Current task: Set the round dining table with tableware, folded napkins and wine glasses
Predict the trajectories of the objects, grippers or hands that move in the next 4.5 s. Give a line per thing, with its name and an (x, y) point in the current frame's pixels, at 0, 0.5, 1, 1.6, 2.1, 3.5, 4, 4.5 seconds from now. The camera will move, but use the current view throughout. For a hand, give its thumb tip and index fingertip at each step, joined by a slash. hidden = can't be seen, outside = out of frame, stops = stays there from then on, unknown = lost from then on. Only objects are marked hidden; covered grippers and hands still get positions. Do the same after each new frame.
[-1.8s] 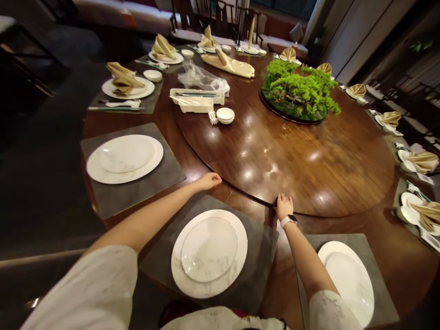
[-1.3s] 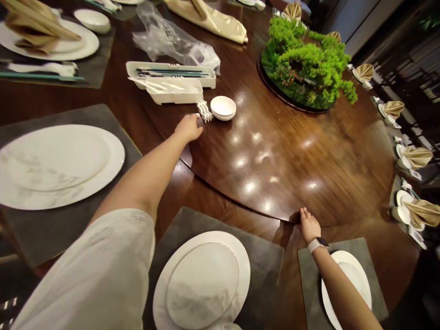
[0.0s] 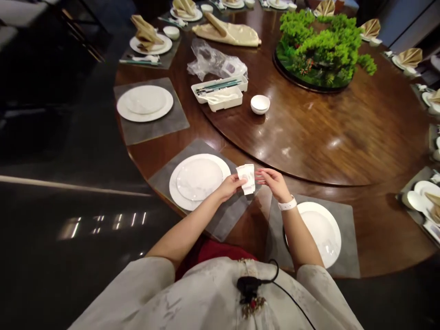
white chopstick rest: (246, 179) (240, 195) (221, 203) (221, 215) (223, 217) (287, 239) (284, 238) (222, 232)
left hand: (249, 182)/(248, 177) (241, 199)/(241, 193) (222, 202)/(221, 199) (223, 216)/(223, 212) (224, 219)/(225, 214) (295, 241)/(295, 236) (294, 241)/(290, 235) (221, 238)/(226, 230)
right hand: (260, 172)/(256, 170) (244, 193)/(249, 185) (248, 187)/(253, 184) (252, 196)/(252, 196) (253, 193)/(254, 191) (344, 220)/(349, 223) (353, 220)/(355, 219) (225, 224)/(229, 220)

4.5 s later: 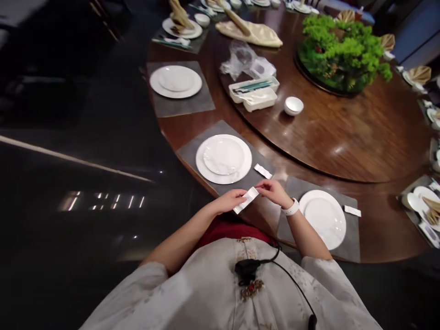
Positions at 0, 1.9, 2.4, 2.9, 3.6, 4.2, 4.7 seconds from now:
white chopstick rest: (245, 200) (198, 102) stops
small white bowl: hidden hidden hidden hidden (167, 14) (189, 62) (188, 61)
small white bowl: (294, 106) (293, 108) (257, 102) (145, 88) (118, 48) (123, 48) (106, 61)
right hand: (253, 190)/(254, 189) (290, 111)/(295, 118) (258, 111)/(261, 110) (166, 89)/(164, 106) (152, 54)/(148, 75) (150, 59)/(153, 77) (144, 68)/(140, 86)

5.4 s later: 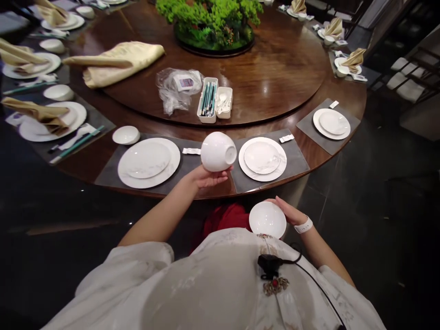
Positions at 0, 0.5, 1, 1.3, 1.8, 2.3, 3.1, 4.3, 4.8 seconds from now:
small white bowl: (219, 151) (221, 137) (223, 134) (224, 140) (229, 146) stops
small white bowl: (267, 220) (297, 202) (302, 175) (308, 167) (308, 142) (305, 125) (306, 123) stops
clear plastic bag: (179, 88) (179, 88) (179, 88) (179, 88) (179, 88) (179, 88) (179, 88) (179, 98) (174, 63)
left hand: (225, 166)/(231, 161) (225, 148)/(230, 141) (229, 147)/(229, 141) (228, 149)/(225, 148) (233, 155)/(225, 153) unknown
right hand: (273, 195)/(260, 206) (300, 183)/(289, 190) (298, 158)/(291, 168) (304, 152)/(296, 162) (312, 140)/(308, 143) (310, 126)/(311, 125) (310, 116)/(312, 118) unknown

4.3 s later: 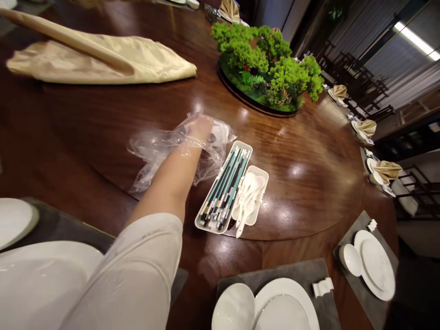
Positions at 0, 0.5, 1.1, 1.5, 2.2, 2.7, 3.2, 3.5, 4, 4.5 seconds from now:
clear plastic bag: (186, 147) (200, 117) (203, 174) (204, 167) stops
wet wipe packet: hidden hidden hidden hidden hidden hidden hidden outside (369, 305) (359, 295)
left hand: (216, 141)/(209, 125) (212, 133)/(206, 113) (237, 176)/(212, 162) outside outside outside outside outside outside outside

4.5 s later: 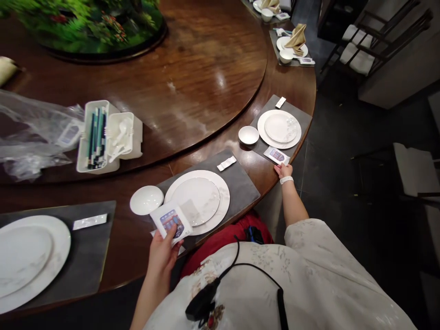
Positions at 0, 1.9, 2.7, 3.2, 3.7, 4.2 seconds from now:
wet wipe packet: (171, 222) outside outside stops
left hand: (178, 224)/(173, 220) outside (72, 134)/(68, 119) (104, 155)/(111, 144) (110, 152)/(115, 155) (109, 148)/(117, 150)
right hand: (282, 163)/(284, 162) (46, 278)/(74, 267) (116, 221)/(133, 221) (114, 210)/(131, 213) (81, 202)/(101, 205) (84, 203)/(103, 206)

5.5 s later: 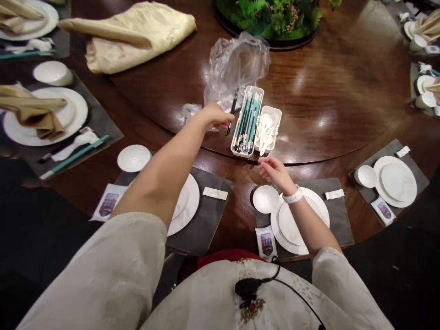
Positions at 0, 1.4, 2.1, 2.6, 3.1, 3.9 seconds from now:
pair of black chopsticks: (232, 111) (201, 192) (203, 206) (201, 211) stops
pair of teal chopsticks: hidden (246, 122) (234, 172) (224, 198) (222, 207) (218, 214)
left hand: (233, 122)/(231, 121) (201, 212)/(200, 209) (198, 225)/(196, 220) (193, 234)/(193, 228) (193, 235)/(193, 227) (208, 244)/(207, 237)
right hand: (259, 162)/(258, 163) (246, 144)/(245, 144) (229, 203)/(229, 206) (213, 233)/(214, 231) (205, 250)/(208, 247) (252, 191)/(252, 192)

